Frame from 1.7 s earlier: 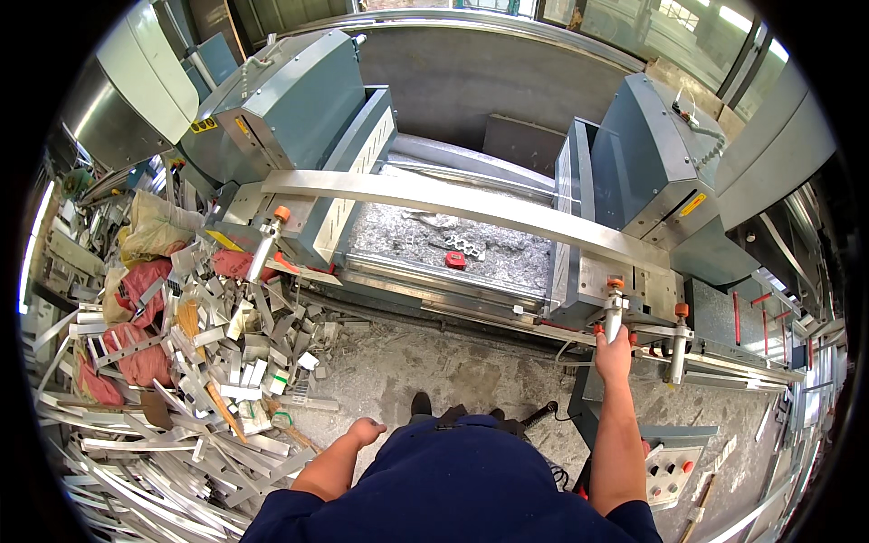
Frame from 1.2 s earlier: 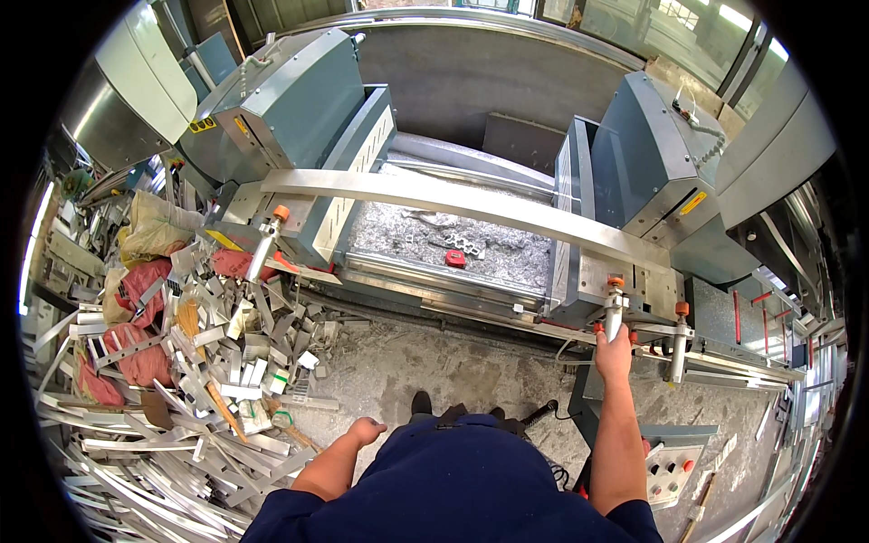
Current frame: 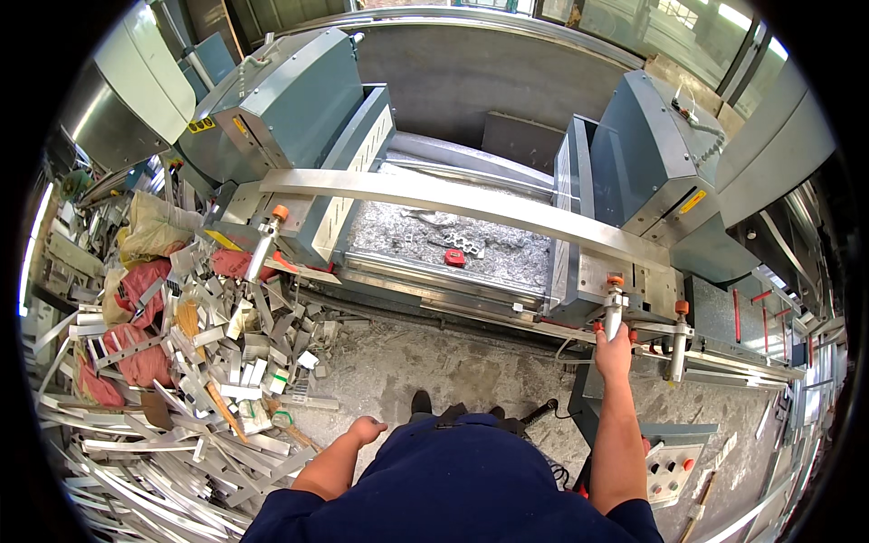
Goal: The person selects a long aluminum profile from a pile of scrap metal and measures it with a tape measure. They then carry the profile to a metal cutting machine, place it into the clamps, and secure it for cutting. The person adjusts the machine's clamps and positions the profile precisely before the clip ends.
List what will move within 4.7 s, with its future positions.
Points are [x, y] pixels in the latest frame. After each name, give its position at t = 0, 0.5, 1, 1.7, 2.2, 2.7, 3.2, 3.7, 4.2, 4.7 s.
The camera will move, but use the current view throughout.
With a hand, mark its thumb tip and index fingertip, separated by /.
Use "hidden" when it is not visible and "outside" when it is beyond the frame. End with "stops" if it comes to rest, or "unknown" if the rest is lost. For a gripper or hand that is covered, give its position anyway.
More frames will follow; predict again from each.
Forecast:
left hand: [387, 427]/[378, 429] [386, 427]/[378, 429] [386, 428]/[379, 432] [382, 425]/[376, 428] [377, 395]/[378, 403] [121, 487]/outside [141, 502]/outside [371, 320]/[396, 351] [363, 390]/[377, 409] [376, 448]/[371, 459]

